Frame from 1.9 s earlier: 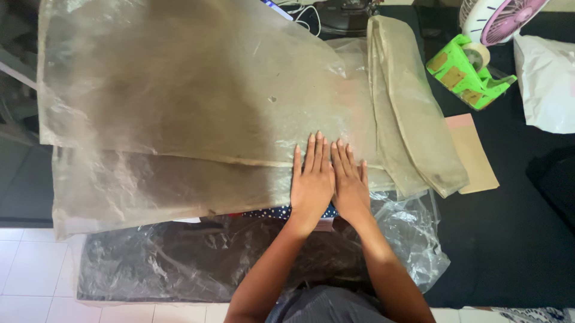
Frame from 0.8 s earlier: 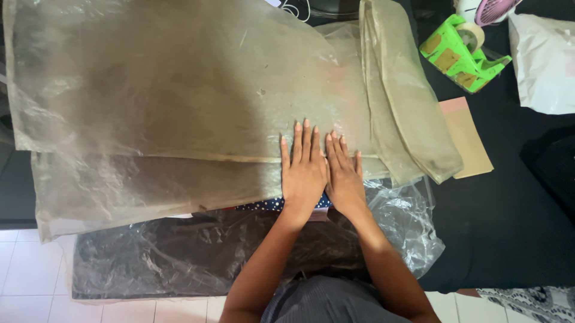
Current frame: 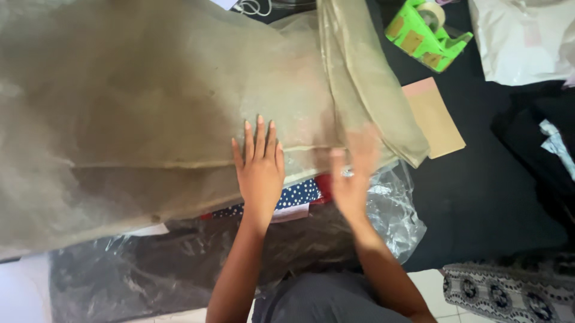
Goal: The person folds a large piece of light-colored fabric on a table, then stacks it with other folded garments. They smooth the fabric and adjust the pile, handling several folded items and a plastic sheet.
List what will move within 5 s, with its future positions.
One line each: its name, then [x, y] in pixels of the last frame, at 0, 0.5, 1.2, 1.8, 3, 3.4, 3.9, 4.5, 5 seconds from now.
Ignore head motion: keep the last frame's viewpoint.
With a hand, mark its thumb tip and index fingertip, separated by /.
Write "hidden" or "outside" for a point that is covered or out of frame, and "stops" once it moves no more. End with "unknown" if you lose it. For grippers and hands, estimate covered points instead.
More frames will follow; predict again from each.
large beige translucent plastic sheet: [193, 112] [200, 111] [171, 105] [152, 109] [185, 124] [135, 121] [151, 114] [153, 115] [145, 111]
left hand: [278, 145]/[271, 124] [280, 147]/[273, 123] [275, 147]/[268, 124] [252, 135]/[247, 115] [305, 29]/[293, 31] [263, 31]/outside [271, 85]/[261, 52] [283, 29]/[283, 11] [262, 43]/[253, 20]
right hand: [337, 155]/[352, 134] [372, 142]/[405, 142] [404, 131]/[415, 109] [304, 167]/[297, 142] [361, 169]/[365, 149] [260, 192]/[243, 168] [248, 193]/[237, 159] [247, 183]/[244, 149] [248, 179]/[242, 148]

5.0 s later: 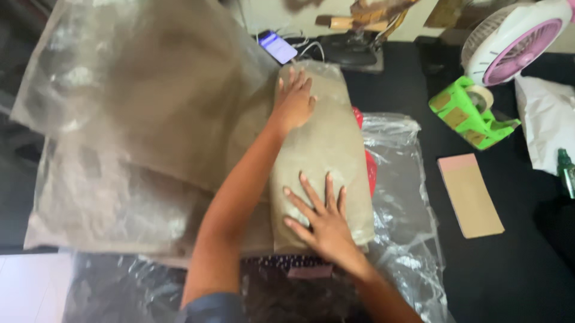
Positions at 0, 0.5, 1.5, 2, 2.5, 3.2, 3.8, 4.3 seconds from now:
large beige translucent plastic sheet: [202, 144] [199, 147] [219, 187] [206, 174] [241, 180] [249, 175] [245, 183] [239, 180]
left hand: [315, 99]/[309, 78] [268, 185]/[266, 161] [284, 250]/[276, 210] [228, 184]/[214, 149] [253, 209]/[240, 178] [274, 255]/[259, 194] [164, 258]/[150, 246] [171, 256]/[152, 238]
right hand: [289, 225]/[288, 193] [356, 189]/[359, 187] [331, 276]/[340, 237] [231, 243]/[234, 202] [251, 143]/[262, 108] [238, 137]/[244, 106] [227, 163]/[230, 135] [223, 163]/[227, 135]

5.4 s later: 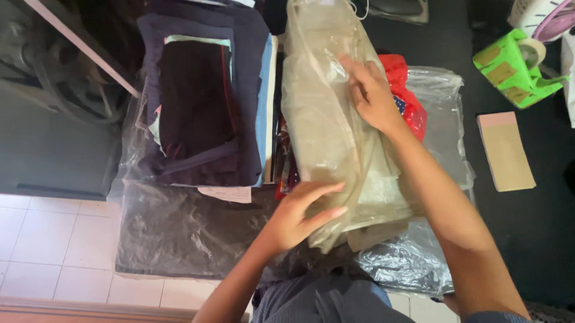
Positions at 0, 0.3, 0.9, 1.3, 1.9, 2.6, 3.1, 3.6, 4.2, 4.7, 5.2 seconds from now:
large beige translucent plastic sheet: [341, 130] [338, 136] [343, 147] [342, 155] [346, 154] [354, 131] [351, 142] [356, 133] [356, 140] [357, 143] [368, 144]
left hand: [341, 215]/[342, 182] [331, 267]/[317, 197] [299, 230]/[295, 194] [300, 231]/[277, 193] [298, 253]/[329, 230] [377, 179]/[357, 122] [375, 179]/[357, 121] [378, 180]/[358, 124] [381, 185]/[360, 125] [370, 167]/[365, 121] [288, 150]/[323, 140]
right hand: [356, 88]/[343, 59] [324, 107]/[334, 70] [355, 136]/[332, 126] [349, 143]/[335, 121] [349, 150]/[345, 127] [390, 108]/[384, 100] [343, 53]/[342, 29] [378, 96]/[372, 73] [396, 184]/[368, 173] [398, 195]/[362, 173] [398, 188]/[378, 168]

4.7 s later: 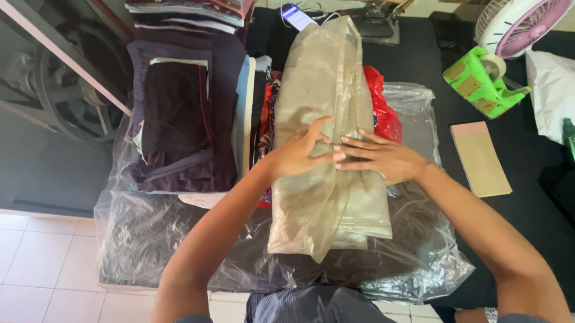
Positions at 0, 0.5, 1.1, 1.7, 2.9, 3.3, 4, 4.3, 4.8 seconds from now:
large beige translucent plastic sheet: [328, 139] [337, 139] [363, 88] [359, 92] [363, 106] [365, 108] [370, 96] [366, 115] [330, 146]
left hand: [338, 157]/[332, 118] [266, 150]/[296, 137] [320, 98]/[301, 89] [322, 89]/[317, 93] [353, 61]/[345, 57] [352, 75]/[326, 58] [348, 68]/[327, 40] [336, 87]/[332, 64] [295, 109]/[288, 89]
right hand: [372, 185]/[337, 166] [367, 176]/[349, 160] [386, 119]/[392, 111] [404, 113]/[396, 111] [344, 90]/[366, 49] [342, 97]/[353, 64] [412, 85]/[462, 63] [410, 108]/[430, 79] [365, 130]/[382, 97]

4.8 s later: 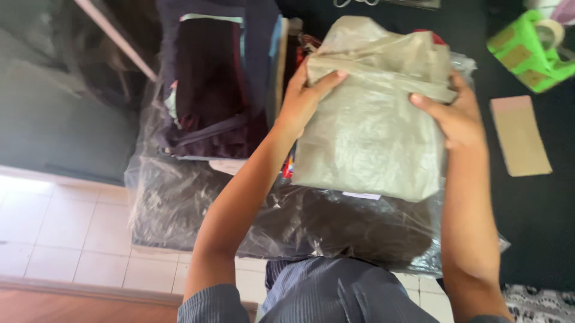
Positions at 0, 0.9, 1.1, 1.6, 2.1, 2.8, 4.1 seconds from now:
large beige translucent plastic sheet: [373, 117] [362, 121] [361, 120] [356, 120] [377, 132] [435, 110] [435, 0]
left hand: [343, 74]/[334, 53] [340, 80]/[359, 56] [348, 75]/[350, 56] [344, 76]/[314, 55] [377, 92]/[366, 58] [431, 36]/[404, 29] [398, 49]/[384, 31]
right hand: [413, 101]/[434, 66] [357, 96]/[371, 58] [357, 92]/[367, 60] [356, 92]/[367, 62] [412, 139]/[443, 56] [485, 111]/[487, 93] [413, 38]/[430, 17]

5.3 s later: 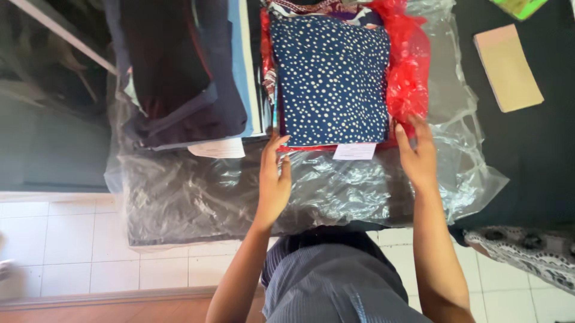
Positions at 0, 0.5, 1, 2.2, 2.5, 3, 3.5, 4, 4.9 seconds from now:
left hand: [285, 162]/[284, 138] [275, 166]/[275, 143] [278, 165]/[268, 142] [311, 113]/[306, 80] [337, 82]/[323, 50] [338, 82]/[323, 49] [304, 86]/[308, 71] [271, 151]/[264, 139] [284, 125]/[279, 119]
right hand: [399, 129]/[408, 116] [395, 148]/[405, 128] [341, 153]/[369, 123] [325, 137]/[331, 101] [345, 89]/[351, 61] [345, 91]/[348, 64] [354, 90]/[355, 71] [417, 107]/[450, 82] [366, 90]/[380, 74]

